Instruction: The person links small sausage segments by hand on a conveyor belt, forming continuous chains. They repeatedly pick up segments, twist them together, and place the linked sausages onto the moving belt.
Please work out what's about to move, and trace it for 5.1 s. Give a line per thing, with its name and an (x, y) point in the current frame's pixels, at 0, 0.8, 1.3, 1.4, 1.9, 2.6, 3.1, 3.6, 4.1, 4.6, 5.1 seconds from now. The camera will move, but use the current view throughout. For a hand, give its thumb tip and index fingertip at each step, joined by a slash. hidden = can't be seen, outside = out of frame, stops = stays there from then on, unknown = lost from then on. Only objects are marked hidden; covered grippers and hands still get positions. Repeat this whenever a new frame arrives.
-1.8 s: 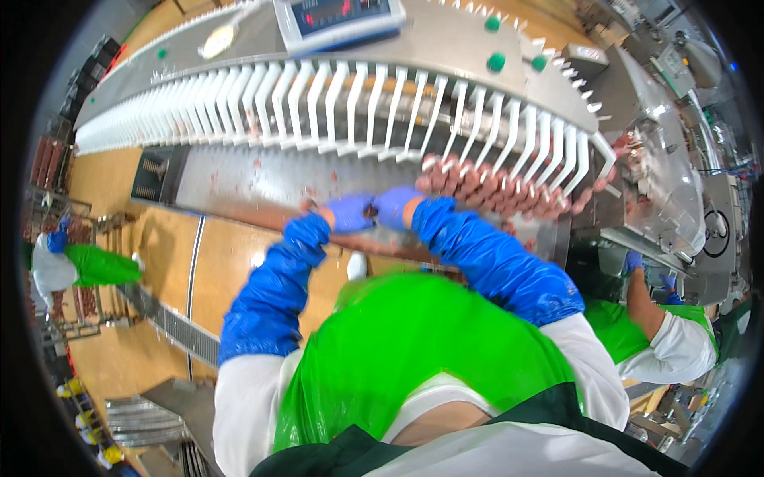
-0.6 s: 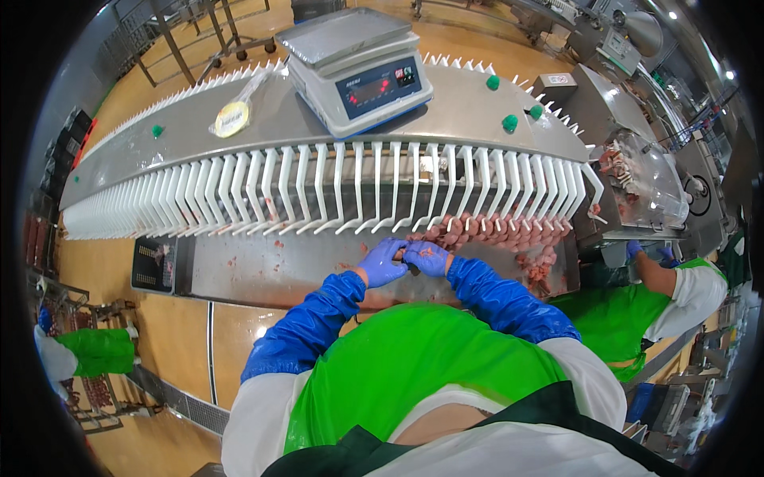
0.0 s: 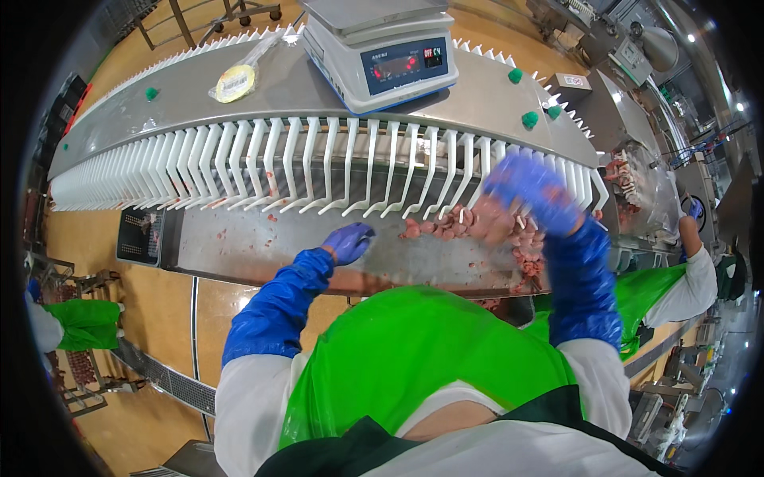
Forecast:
short string of pink sausages: (492, 221) outside stops
long chain of pink sausages: (460, 224) (493, 226) (514, 225) (517, 227) (573, 290) (524, 248) (516, 235) stops
left hand: (375, 241)/(377, 232) (440, 250)/(435, 248) (420, 258)/(419, 260) (432, 259)/(432, 259) (501, 251)/(501, 232) (461, 266)/(459, 272) (464, 270)/(457, 276) (458, 282)/(459, 266) (473, 246)/(466, 242) (482, 249)/(479, 255) (466, 265)/(475, 260)
right hand: (502, 184)/(489, 184) outside (542, 253)/(551, 252) (520, 254)/(522, 251) (512, 247)/(505, 252) (486, 255)/(488, 245) (491, 262)/(490, 246) (536, 275)/(532, 275) (538, 270)/(536, 260) (485, 259)/(480, 248) (492, 252)/(488, 248)

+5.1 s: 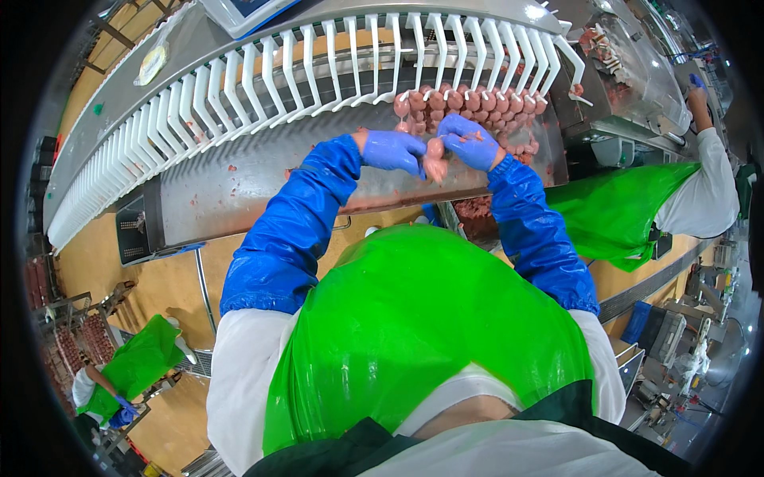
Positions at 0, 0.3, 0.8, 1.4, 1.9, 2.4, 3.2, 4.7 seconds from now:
long chain of pink sausages: (466, 111) (454, 113) (458, 113) (451, 118) (451, 118) (465, 113) (450, 115) (451, 107)
left hand: (413, 161)/(425, 154) (369, 139)/(381, 123) (352, 143)/(358, 138) (307, 182)/(311, 176) (413, 175)/(416, 168) (512, 162)/(509, 174) (466, 180)/(452, 195) (501, 157)/(495, 154)
right hand: (442, 141)/(438, 138) (418, 153)/(397, 134) (418, 118)/(412, 100) (529, 149)/(529, 145) (530, 146)/(525, 146) (520, 165)/(520, 162) (513, 125)/(504, 122) (506, 137)/(492, 130)

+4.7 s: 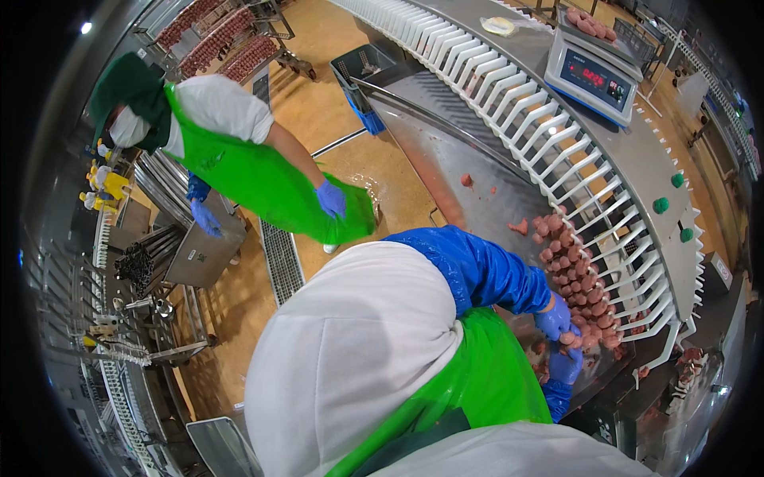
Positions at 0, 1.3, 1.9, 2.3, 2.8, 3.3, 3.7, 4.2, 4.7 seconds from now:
long chain of pink sausages: (575, 284) (563, 262) (563, 262) (563, 262) (563, 262) (563, 262) (563, 262) (563, 262) (551, 221)
long chain of pink sausages: hidden hidden (686, 344) (674, 341) (629, 353) (607, 352) (613, 343) (628, 343) (633, 351)
left hand: (553, 339)/(553, 336) (559, 308)/(561, 316) (477, 210)/(481, 202) (421, 188)/(422, 184) (491, 233)/(495, 230) (531, 368)/(534, 354) (538, 332)/(542, 319) (554, 350)/(556, 348) (553, 322)/(541, 318)
right hand: (571, 339)/(572, 325) (554, 306)/(584, 292) (636, 391)/(638, 369) (658, 339)/(657, 332) (578, 318)/(583, 320) (534, 346)/(537, 337) (542, 389)/(544, 379) (574, 347)/(571, 339) (554, 331)/(555, 332)

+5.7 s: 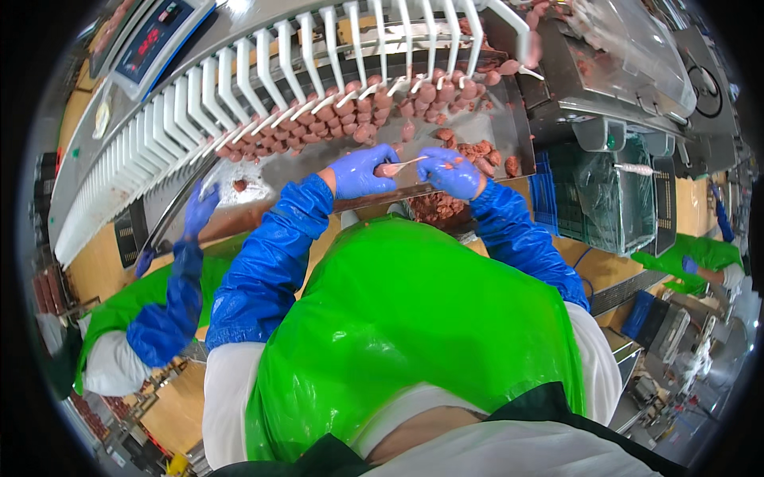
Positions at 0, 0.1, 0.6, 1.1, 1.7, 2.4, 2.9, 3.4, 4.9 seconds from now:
short string of pink sausages: (111, 26) (111, 26) (111, 26) (111, 26) (111, 26) (111, 26) (111, 26) outside (140, 203)
long chain of pink sausages: (313, 125) (316, 127) (311, 125) (309, 124) (301, 135) stops
left hand: (394, 177)/(392, 169) (391, 183)/(389, 178) (379, 144)/(381, 159) (406, 126)/(393, 128) (396, 156)/(387, 152) (391, 173)/(387, 150) (145, 28)/(155, 16) (140, 4)/(140, 1) (100, 197)/(102, 182)
right hand: (425, 167)/(422, 174) (430, 156)/(427, 161) (432, 111)/(424, 99) (409, 122)/(407, 105) (405, 119)/(390, 116) (463, 135)/(453, 127) (499, 153)/(497, 147) (494, 185)/(496, 178) (481, 167)/(478, 160)

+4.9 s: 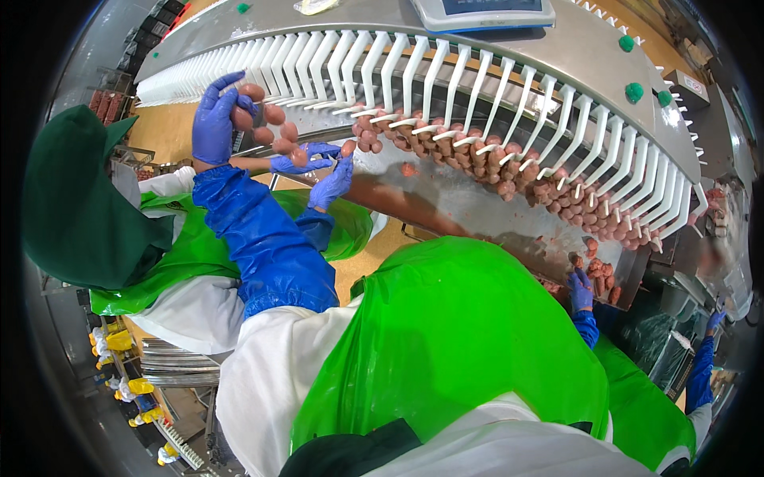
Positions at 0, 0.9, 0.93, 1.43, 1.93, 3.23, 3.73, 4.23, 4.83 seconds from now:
short string of pink sausages: (272, 123) (330, 134) (332, 134) (331, 121) hidden hidden hidden hidden hidden
long chain of pink sausages: (591, 215) (591, 215) (591, 215) (591, 215) (591, 215) (591, 215) (591, 215) (604, 210) (604, 202)
left hand: (232, 92)/(242, 77) (304, 107)/(304, 98) (308, 106)/(309, 97) (309, 99)/(308, 95) (295, 82)/(295, 70) (499, 237)/(497, 200) (528, 233)/(520, 226) (581, 241)/(570, 237) (587, 237)/(581, 232)
right hand: (574, 274)/(575, 266) (575, 283)/(577, 276) (576, 283)/(578, 276) (578, 282)/(579, 274) (602, 278)/(608, 270) (605, 279)/(610, 278) (607, 278)/(608, 267) (582, 243)/(576, 232) (585, 241)/(583, 234)

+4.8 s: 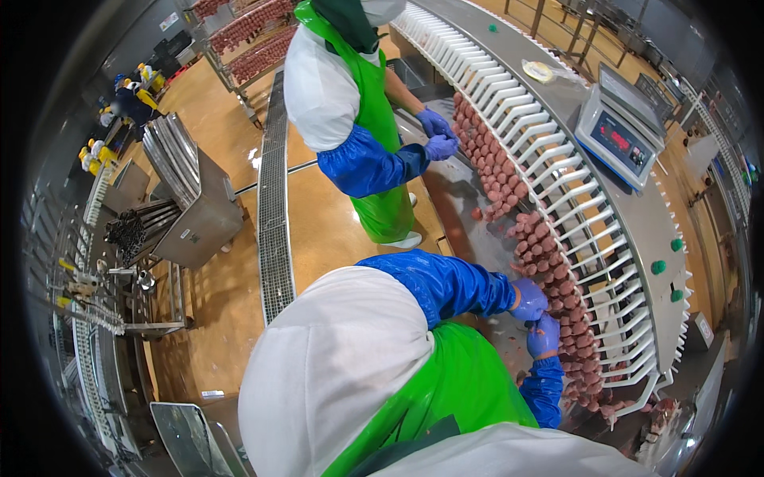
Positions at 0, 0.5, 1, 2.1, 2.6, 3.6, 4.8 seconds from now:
long chain of pink sausages: (566, 316) (563, 327) (564, 327) (560, 344) stops
scrap of pink sausage casing: hidden hidden (533, 337) (543, 340) (706, 285) (671, 258) (671, 258)
left hand: (537, 314)/(535, 310) (542, 329)/(538, 325) (538, 329)/(532, 328) (537, 348)/(544, 351) (501, 301)/(506, 296) (487, 266)/(497, 257) (532, 419)/(527, 414)
right hand: (532, 321)/(534, 317) (534, 331)/(538, 325) (531, 343)/(533, 340) (547, 345)/(548, 337) (704, 301)/(703, 288) (672, 415)/(674, 413) (531, 424)/(535, 420)

